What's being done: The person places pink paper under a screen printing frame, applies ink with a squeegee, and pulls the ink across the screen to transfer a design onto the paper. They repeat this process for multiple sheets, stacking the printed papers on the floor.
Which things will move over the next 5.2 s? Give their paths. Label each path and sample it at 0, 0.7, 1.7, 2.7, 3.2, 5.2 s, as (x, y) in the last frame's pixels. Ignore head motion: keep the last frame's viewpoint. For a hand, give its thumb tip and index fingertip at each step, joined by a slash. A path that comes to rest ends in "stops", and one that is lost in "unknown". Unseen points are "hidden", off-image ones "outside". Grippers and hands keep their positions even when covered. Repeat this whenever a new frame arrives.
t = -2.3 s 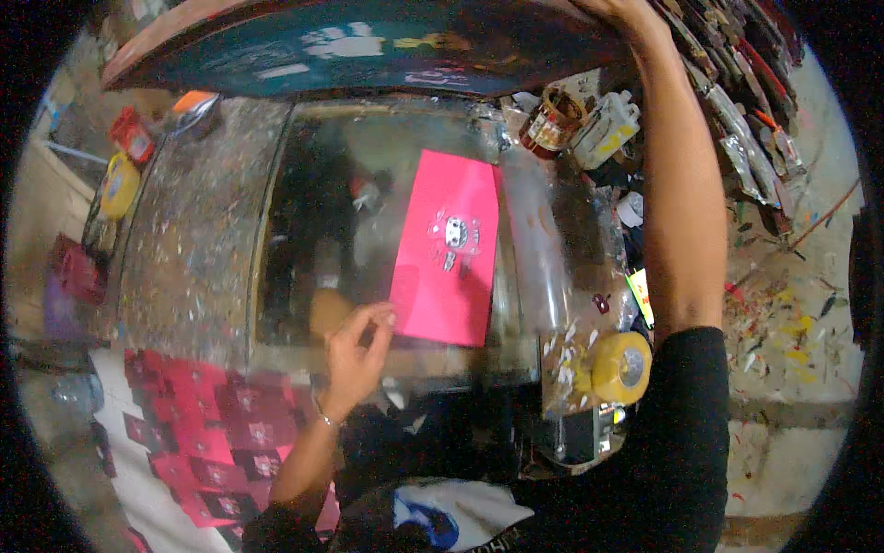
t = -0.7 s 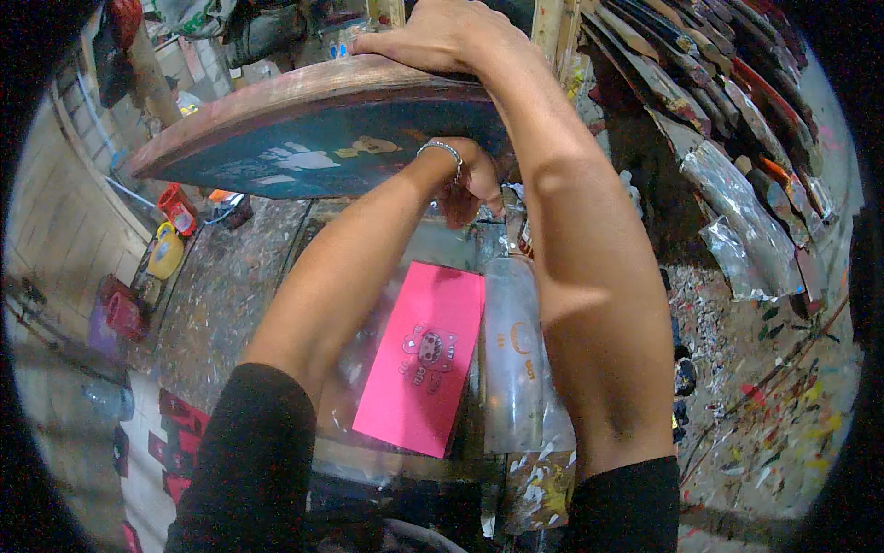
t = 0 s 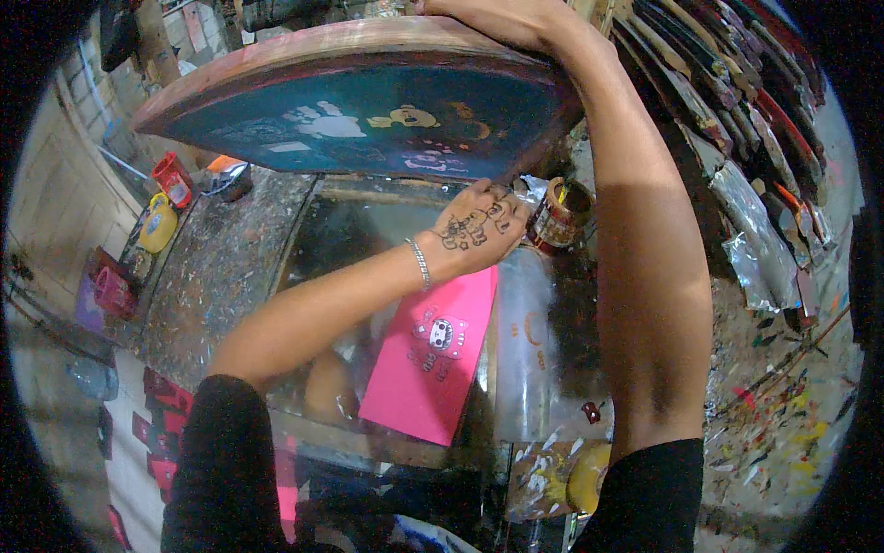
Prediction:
screen printing frame with blue mesh: (359, 113) (368, 106) (378, 111) (380, 106) (378, 108) (369, 113)
left hand: (519, 237)/(511, 219) (497, 233)/(498, 207) (501, 198)/(482, 195) (501, 155)/(495, 161) (476, 156)/(480, 180) (239, 303)/(226, 279)
right hand: (427, 8)/(495, 21) (430, 8)/(492, 17) (429, 7)/(487, 16) (431, 1)/(490, 8) outside outside

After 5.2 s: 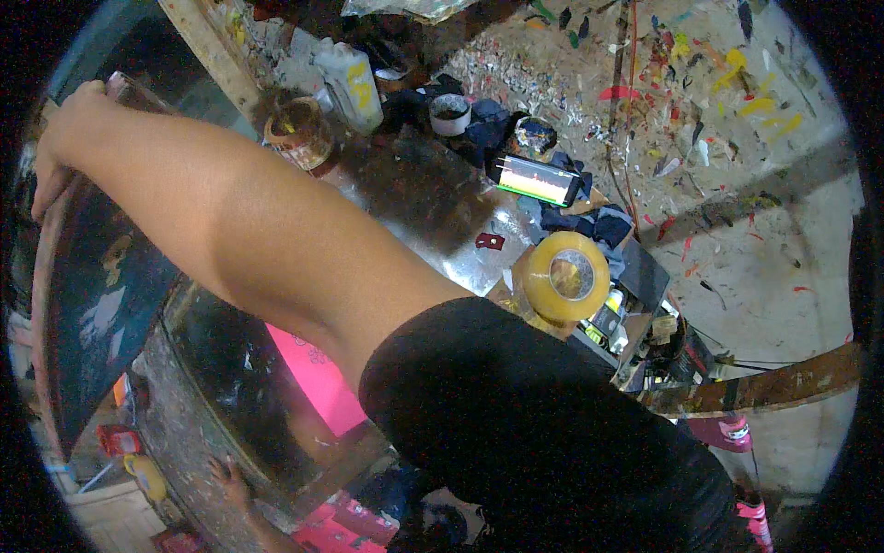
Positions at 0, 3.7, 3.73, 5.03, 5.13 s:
screen printing frame with blue mesh: (104, 283) (213, 403) (220, 401) (262, 352) (264, 349)
small squeegee: hidden (268, 356) (290, 372) (343, 377) (345, 375)
left hand: (229, 457)/(208, 454) (259, 446)/(209, 423) (280, 446)/(236, 430) (305, 465)/(279, 459) (304, 464)/(279, 458)

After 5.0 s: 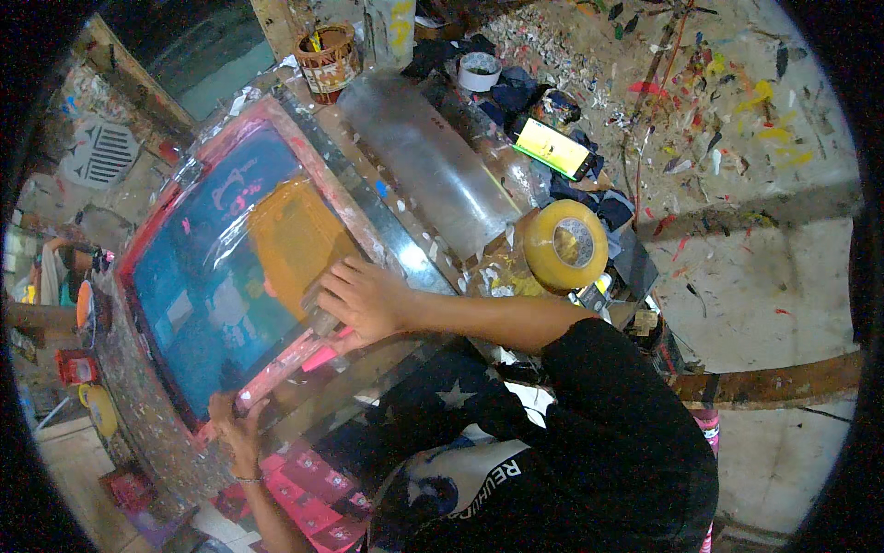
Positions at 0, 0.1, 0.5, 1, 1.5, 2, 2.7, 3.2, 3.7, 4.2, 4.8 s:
screen printing frame with blue mesh: (242, 270) (244, 267) (239, 271) (225, 283) (224, 284) (226, 286) (229, 285) (227, 287) (120, 251) (108, 237) (98, 216)
small squeegee: (325, 307) (327, 305) (335, 293) (333, 292) (310, 253) (322, 273) (294, 218) (330, 288) hidden hidden hidden
bright pink printed sheet: (320, 358) (320, 358) (320, 358) (320, 358) (320, 358) (320, 358) (320, 358) (320, 358) (320, 358) (288, 274) (293, 248)
left hand: (264, 403)/(238, 393) (264, 402)/(238, 392) (272, 397)/(247, 390) (275, 393)/(248, 387) (290, 379)/(262, 364) (293, 380)/(268, 368) (294, 383)/(271, 372) (281, 377)/(258, 366) (302, 286)/(279, 260) (367, 325)/(349, 297) (304, 322)/(301, 325)
right hand: (333, 350)/(323, 299) (334, 348)/(325, 296) (339, 337)/(344, 292) (342, 322)/(342, 287) (328, 255)/(298, 238) (346, 260)/(315, 252) (309, 211)/(293, 203) (349, 294)/(331, 279) (102, 134)/(183, 71) (86, 123)/(145, 53) (70, 140)/(106, 76)

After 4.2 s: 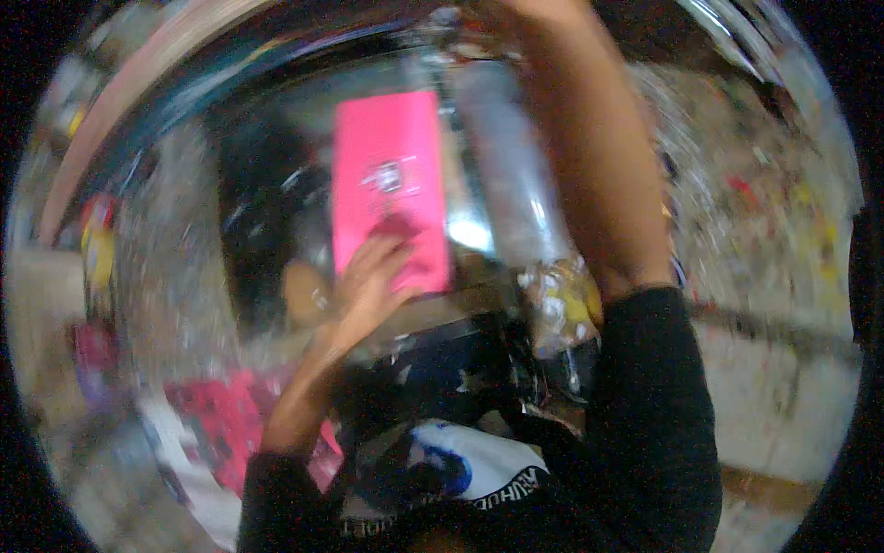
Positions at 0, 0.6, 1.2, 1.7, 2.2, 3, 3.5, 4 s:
screen printing frame with blue mesh: (249, 48) (245, 26) (258, 19) (243, 57) (238, 42) (268, 33) (263, 38) (266, 71)
bright pink printed sheet: (389, 191) (407, 170) (309, 226) (292, 375) (350, 446) (367, 473) (343, 546) (334, 539)
left hand: (439, 276)/(436, 242) (381, 243)/(376, 244) (237, 310)/(236, 303) (265, 453)/(270, 451) (361, 467)/(362, 463) (387, 479)/(393, 479) (355, 547)/(365, 549) (378, 466)/(382, 468)
right hand: outside outside outside (305, 86)/(336, 42) (358, 14)/outside outside outside outside

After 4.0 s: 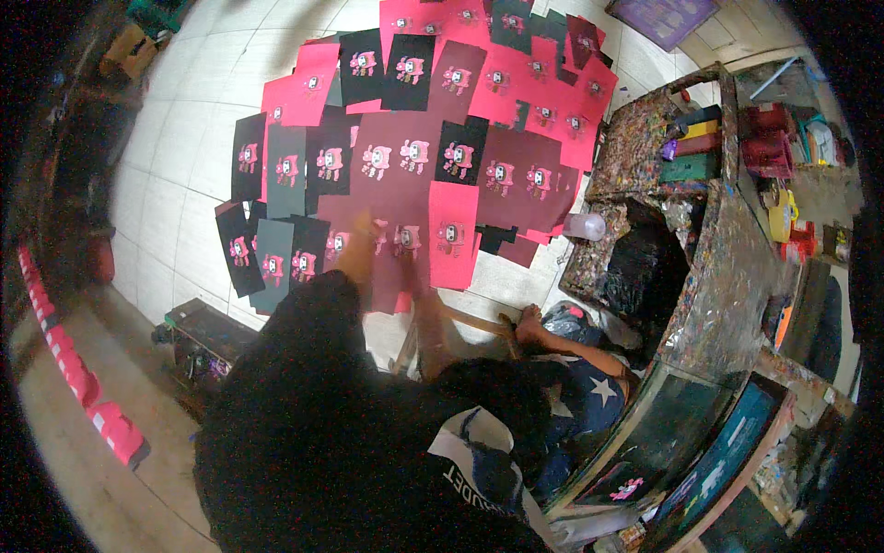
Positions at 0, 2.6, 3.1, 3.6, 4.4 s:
screen printing frame with blue mesh: (725, 459) hidden hidden (731, 500) (674, 460)
clear plastic film sheet: hidden (611, 486) (612, 488) (619, 528) (613, 548)
left hand: (383, 215)/(374, 211) (605, 448)/(635, 456) (606, 451)/(635, 456) (601, 530)/(607, 526) (617, 454)/(636, 453)

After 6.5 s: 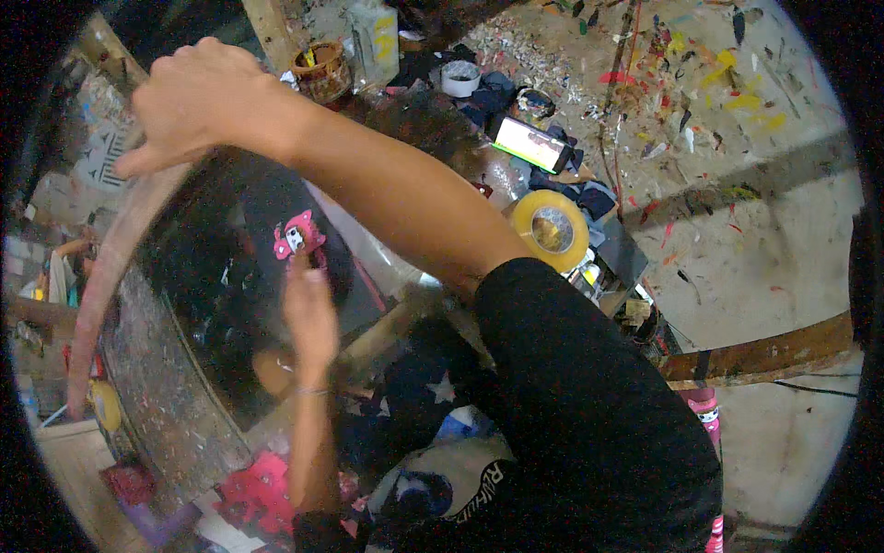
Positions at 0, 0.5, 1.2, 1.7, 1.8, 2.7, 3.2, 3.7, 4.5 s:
screen printing frame with blue mesh: (131, 228) (130, 210) (123, 202) (122, 201) (122, 202) (114, 221) (149, 186) (154, 163) (162, 135)
black printed sheet: (301, 249) (301, 249) (293, 244) (284, 238) (281, 243) (276, 359) (309, 448) (394, 512) (325, 497)
left hand: (305, 275)/(295, 254) (336, 327)/(315, 299) (300, 318)/(297, 319) (267, 313)/(265, 309) (260, 315)/(256, 309) (253, 443)/(250, 448) (318, 520)/(326, 520) (421, 529)/(419, 526) (344, 496)/(349, 497)
right hand: (128, 189)/(175, 120) (105, 161)/(136, 101) (112, 147)/(149, 89) (115, 145)/(155, 84) (115, 144)/(155, 84) (118, 137)/(162, 80) (186, 94)/(192, 69) unknown

